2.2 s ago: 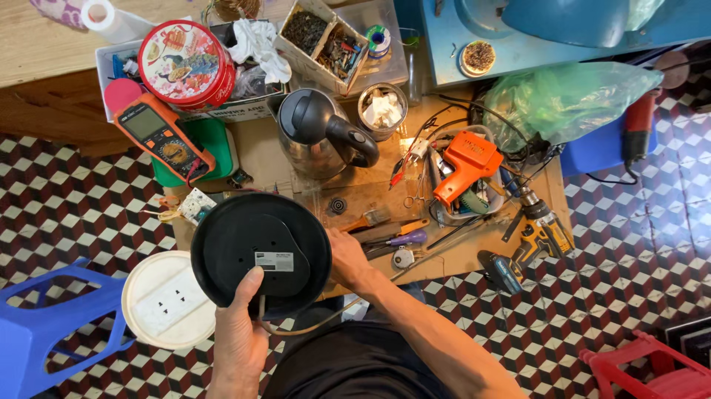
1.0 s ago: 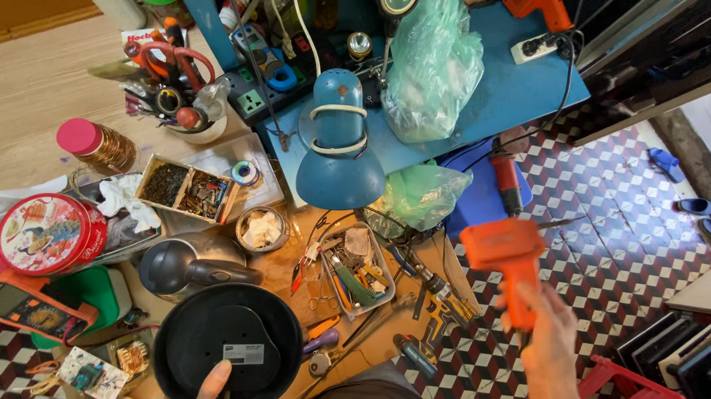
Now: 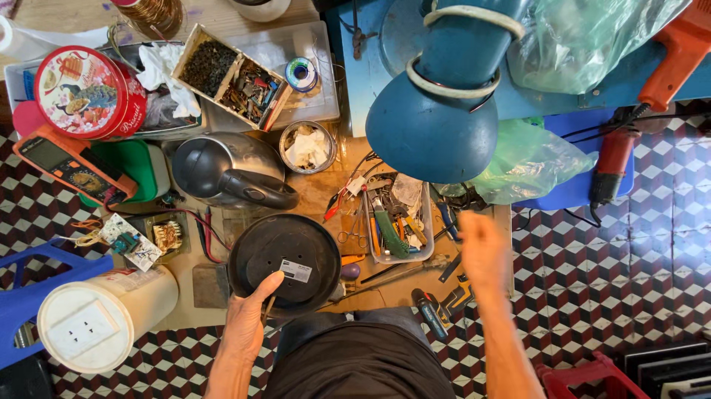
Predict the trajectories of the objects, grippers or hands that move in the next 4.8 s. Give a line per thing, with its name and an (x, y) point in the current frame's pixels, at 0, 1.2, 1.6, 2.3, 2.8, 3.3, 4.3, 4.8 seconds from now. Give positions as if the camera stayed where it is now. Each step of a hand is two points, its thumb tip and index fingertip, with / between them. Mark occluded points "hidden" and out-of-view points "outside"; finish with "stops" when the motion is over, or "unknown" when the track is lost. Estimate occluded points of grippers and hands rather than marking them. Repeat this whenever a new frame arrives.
round black kettle base: (284, 266) (268, 271) (260, 268) (242, 265) (172, 289) (200, 270) (219, 261) (234, 258)
open tin can stuffed with tissue: (307, 147) (307, 147) (304, 141) (351, 212) (269, 249) (269, 222) stops
test cable with white connector and red clip: (354, 186) (354, 186) (354, 186) (354, 186) (354, 186) (351, 184) (427, 186) (455, 212)
left hand: (278, 278)/(271, 256) (256, 280)/(260, 262) (241, 273)/(236, 264) (224, 274)/(223, 269) (159, 305)/(164, 290) (187, 286)/(185, 268) (201, 276)/(205, 257) (219, 271)/(218, 255)
right hand: (469, 220)/(468, 226) (431, 233)/(439, 227) (305, 142)/(319, 137) (354, 226)/(353, 227) (274, 254)/(277, 243) (324, 201)/(335, 206) (406, 186)/(404, 178) (450, 216)/(455, 207)

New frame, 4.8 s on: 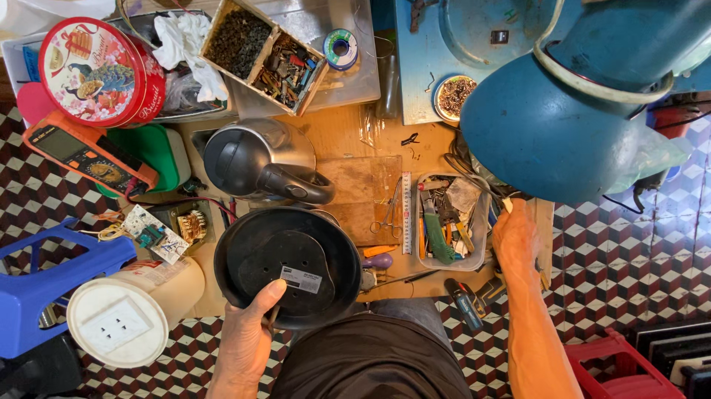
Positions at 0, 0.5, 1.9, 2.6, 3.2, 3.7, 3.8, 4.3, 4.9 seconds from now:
round black kettle base: (288, 267) (287, 261) (306, 242) (277, 235) (243, 272) (213, 329) (237, 322) (171, 310) (134, 298)
steel electric kettle with black handle: (256, 161) (256, 161) (256, 161) (256, 161) (256, 161) (256, 161) (242, 148) (229, 137) outside
small round tin of brass shavings: (454, 98) (454, 98) (454, 98) (453, 64) stops
left hand: (277, 285)/(268, 262) (280, 282)/(266, 254) (287, 259)/(292, 230) (250, 254)/(259, 220) (216, 299)/(223, 252) (198, 360)/(215, 338) (221, 349)/(225, 345) (142, 337)/(155, 307) (99, 324)/(133, 291)
right hand: (505, 212)/(510, 202) (455, 228)/(463, 207) (430, 128)/(470, 107) (409, 77)/(446, 62) (383, 148)/(415, 123) (251, 181)/(269, 155) (247, 189)/(268, 161) (223, 188)/(250, 176) outside

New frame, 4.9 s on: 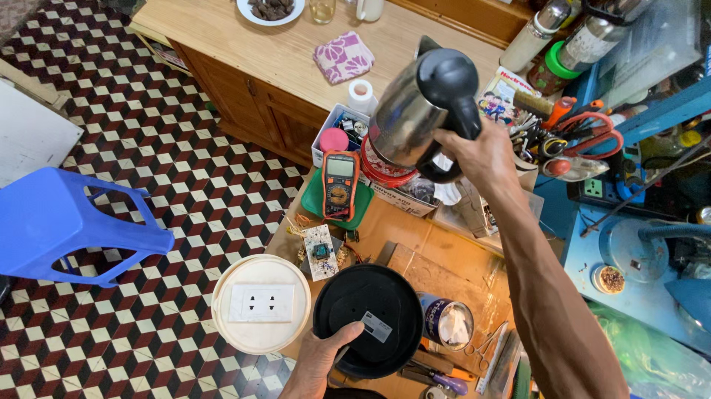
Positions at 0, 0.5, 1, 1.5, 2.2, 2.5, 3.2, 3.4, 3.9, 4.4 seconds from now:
round black kettle base: (368, 321) (345, 316) (342, 308) (369, 324) (457, 323) (464, 311) (415, 338) (433, 359) (452, 390) outside
open tin can stuffed with tissue: (448, 323) (448, 323) (448, 323) (524, 330) (499, 336) stops
steel electric kettle with black handle: (422, 111) (404, 127) (402, 159) stops
left hand: (355, 327)/(342, 314) (336, 321)/(334, 308) (337, 319)/(331, 309) (367, 338)/(357, 324) (455, 337)/(436, 312) (464, 322)/(441, 300) (412, 345)/(401, 331) (432, 364)/(422, 358) (452, 396)/(437, 383) outside
right hand: (439, 137)/(445, 131) (417, 147)/(429, 135) (478, 332)/(488, 324) (550, 353)/(547, 354) outside/(568, 395) outside outside/(466, 394) (479, 380)/(468, 366) (470, 396)/(462, 385) outside

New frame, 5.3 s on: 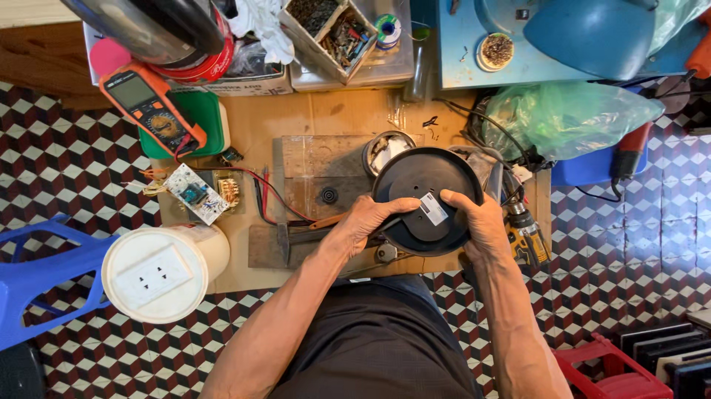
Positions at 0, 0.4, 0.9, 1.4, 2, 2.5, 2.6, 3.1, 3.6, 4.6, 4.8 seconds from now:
round black kettle base: (427, 201) (457, 155) (439, 124) (444, 130) (441, 114) (434, 110) (431, 112) (428, 111) (424, 116) (419, 129) (420, 132)
left hand: (410, 204)/(408, 210) (453, 161)/(440, 158) (439, 131)/(426, 142) (443, 138)/(430, 141) (439, 121)/(422, 132) (435, 115)/(417, 126) (431, 116)/(411, 126) (429, 114)/(412, 116) (424, 121)/(408, 124) (418, 131)/(403, 140) (419, 137)/(402, 142)
right hand: (447, 195)/(449, 183) (478, 143)/(470, 132) (477, 121)/(461, 116) (472, 122)/(457, 113) (471, 103)/(457, 96) (460, 98)/(447, 93) (458, 99)/(445, 94) (453, 101)/(438, 93) (449, 106)/(435, 102) (444, 117)/(432, 114) (453, 122)/(441, 116)

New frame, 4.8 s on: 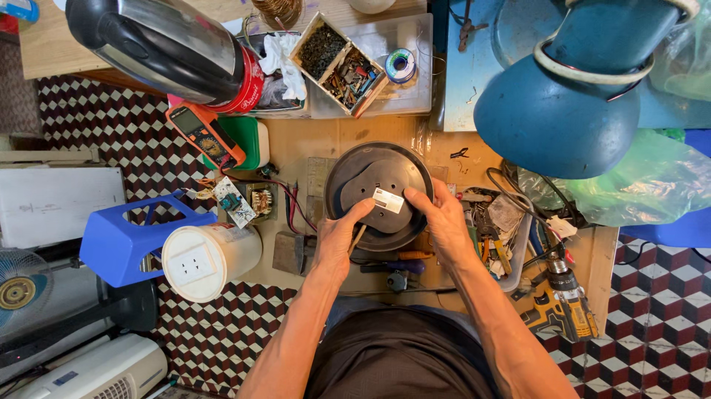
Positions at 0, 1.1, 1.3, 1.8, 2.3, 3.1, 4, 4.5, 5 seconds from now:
round black kettle base: (379, 196) (369, 218) (377, 219) (398, 211) (402, 200) (451, 178) (453, 176) (451, 174) (444, 173)
left hand: (369, 205)/(368, 200) (370, 200)/(374, 207) (377, 201)/(380, 206) (396, 187)/(398, 201) (399, 172)/(407, 188) (443, 154)/(446, 172) (454, 147)/(448, 176) (441, 151)/(446, 166) (427, 167)/(437, 166)
right hand: (411, 191)/(411, 178) (384, 256)/(387, 225) (395, 255)/(394, 226) (423, 243)/(420, 217) (427, 227)/(423, 205) (476, 197)/(469, 177) (487, 193)/(480, 178) (475, 196)/(470, 176) (459, 211)/(461, 178)

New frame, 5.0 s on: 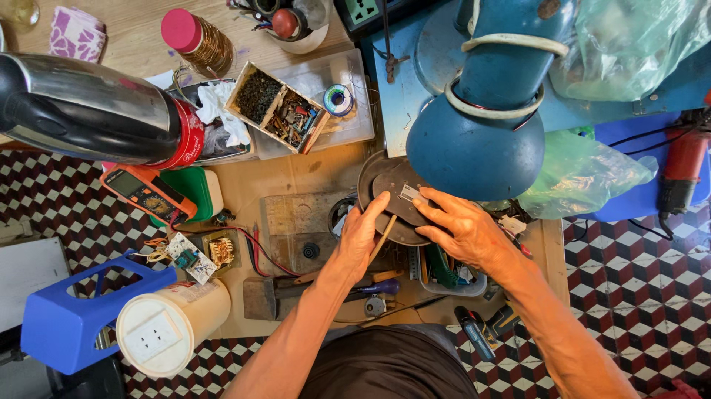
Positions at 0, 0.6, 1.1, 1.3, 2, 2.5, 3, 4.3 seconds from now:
round black kettle base: (400, 197) (384, 219) (385, 225) (385, 222) (380, 219) stops
left hand: (383, 195)/(393, 190) (377, 230)/(370, 227) (373, 239)/(375, 230) (374, 235)/(377, 230) (366, 223)/(369, 229) (367, 219)/(370, 230) (366, 223)/(370, 231) (339, 206)/(348, 220)
right hand: (421, 231)/(417, 200) (424, 225)/(434, 198) (408, 224)/(406, 206) (407, 218)/(407, 199) (401, 217)/(411, 191) (403, 215)/(407, 208) (404, 212)/(408, 205) (395, 213)/(407, 187)

